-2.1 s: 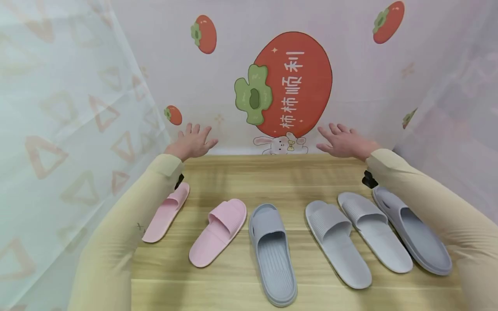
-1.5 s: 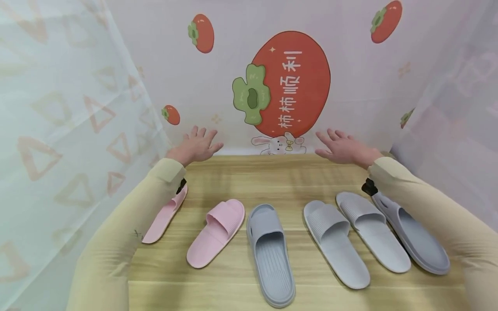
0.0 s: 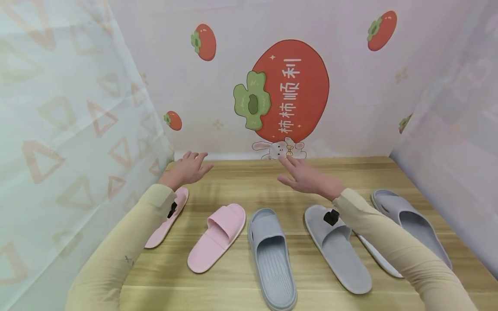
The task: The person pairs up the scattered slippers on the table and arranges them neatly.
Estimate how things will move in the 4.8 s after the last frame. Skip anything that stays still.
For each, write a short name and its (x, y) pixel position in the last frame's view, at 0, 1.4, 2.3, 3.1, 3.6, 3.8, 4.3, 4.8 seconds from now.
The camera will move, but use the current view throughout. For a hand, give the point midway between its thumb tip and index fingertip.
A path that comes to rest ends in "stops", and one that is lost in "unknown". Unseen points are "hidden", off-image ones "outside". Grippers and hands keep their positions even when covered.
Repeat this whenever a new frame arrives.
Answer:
left hand: (208, 160) (189, 174) (181, 185) (178, 192) (179, 195) stops
right hand: (280, 169) (249, 183) (229, 197) (217, 211) (216, 216) (216, 218) (216, 222) (216, 224)

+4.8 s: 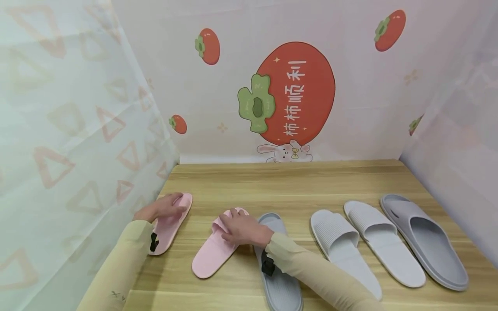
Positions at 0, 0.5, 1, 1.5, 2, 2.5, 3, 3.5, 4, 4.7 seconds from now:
pink slipper: (170, 225) (169, 227) (172, 228) (174, 227) (177, 223) (179, 220) (182, 221) (187, 218) (194, 216) (198, 215)
pink slipper: (219, 243) (219, 244) (223, 245) (225, 239) (225, 232) (224, 230) (224, 227) (225, 222) (225, 219) (230, 216)
left hand: (183, 202) (180, 206) (181, 207) (183, 205) (186, 202) (189, 199) (193, 199) (199, 196) (206, 193) (211, 191)
right hand: (220, 228) (220, 228) (222, 227) (224, 222) (222, 215) (222, 212) (222, 208) (222, 204) (222, 201) (222, 197)

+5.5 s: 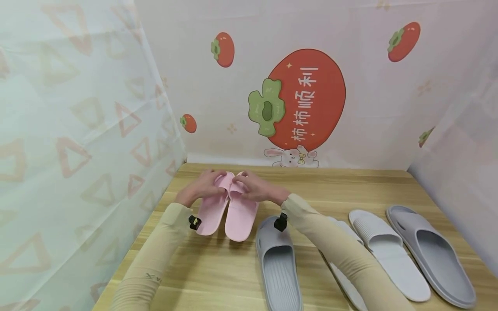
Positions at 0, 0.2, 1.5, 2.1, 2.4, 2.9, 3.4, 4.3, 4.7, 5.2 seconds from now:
pink slipper: (214, 205) (215, 204) (223, 196) (228, 193) (228, 193) (229, 191) (231, 191) (235, 187) (236, 187) (240, 186)
pink slipper: (242, 208) (243, 207) (249, 199) (252, 195) (252, 195) (256, 193) (257, 193) (258, 188) (259, 187) (261, 186)
left hand: (226, 183) (228, 183) (234, 176) (237, 174) (237, 174) (240, 173) (242, 172) (245, 169) stops
right hand: (235, 191) (237, 190) (244, 182) (247, 179) (246, 178) (248, 176) (250, 176) (252, 173) stops

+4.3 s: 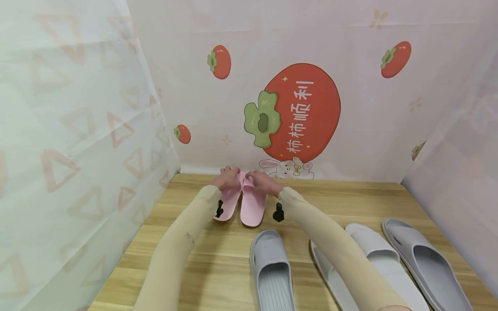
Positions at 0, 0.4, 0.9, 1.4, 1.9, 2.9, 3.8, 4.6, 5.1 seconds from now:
left hand: (240, 180) (241, 180) (241, 179) (241, 179) (241, 180) (240, 181) (240, 183) (246, 183) (252, 186)
right hand: (247, 184) (247, 184) (249, 182) (248, 181) (248, 181) (247, 183) (249, 183) (264, 184) (271, 186)

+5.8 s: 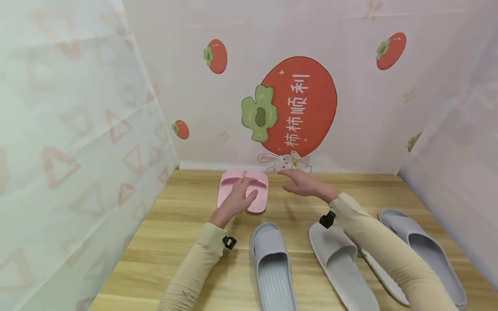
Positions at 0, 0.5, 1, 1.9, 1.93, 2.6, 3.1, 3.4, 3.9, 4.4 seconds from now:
left hand: (257, 187) (260, 195) (259, 201) (258, 208) (258, 208) (268, 218) (276, 226) (280, 231) (283, 237) (284, 241)
right hand: (280, 181) (292, 185) (304, 190) (334, 193) (335, 193) (346, 198) (356, 201) (362, 205) (373, 210) (381, 218)

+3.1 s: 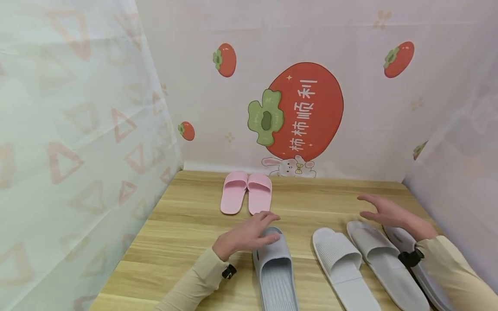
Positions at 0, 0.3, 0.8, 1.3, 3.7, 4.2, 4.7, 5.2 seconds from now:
thick-soled gray slipper: (421, 270) (421, 270) (421, 270) (421, 270) hidden hidden (426, 264) (430, 264)
left hand: (280, 229) (285, 235) (287, 241) (288, 245) (291, 254) stops
right hand: (361, 207) (367, 211) (378, 217) (386, 225) unknown

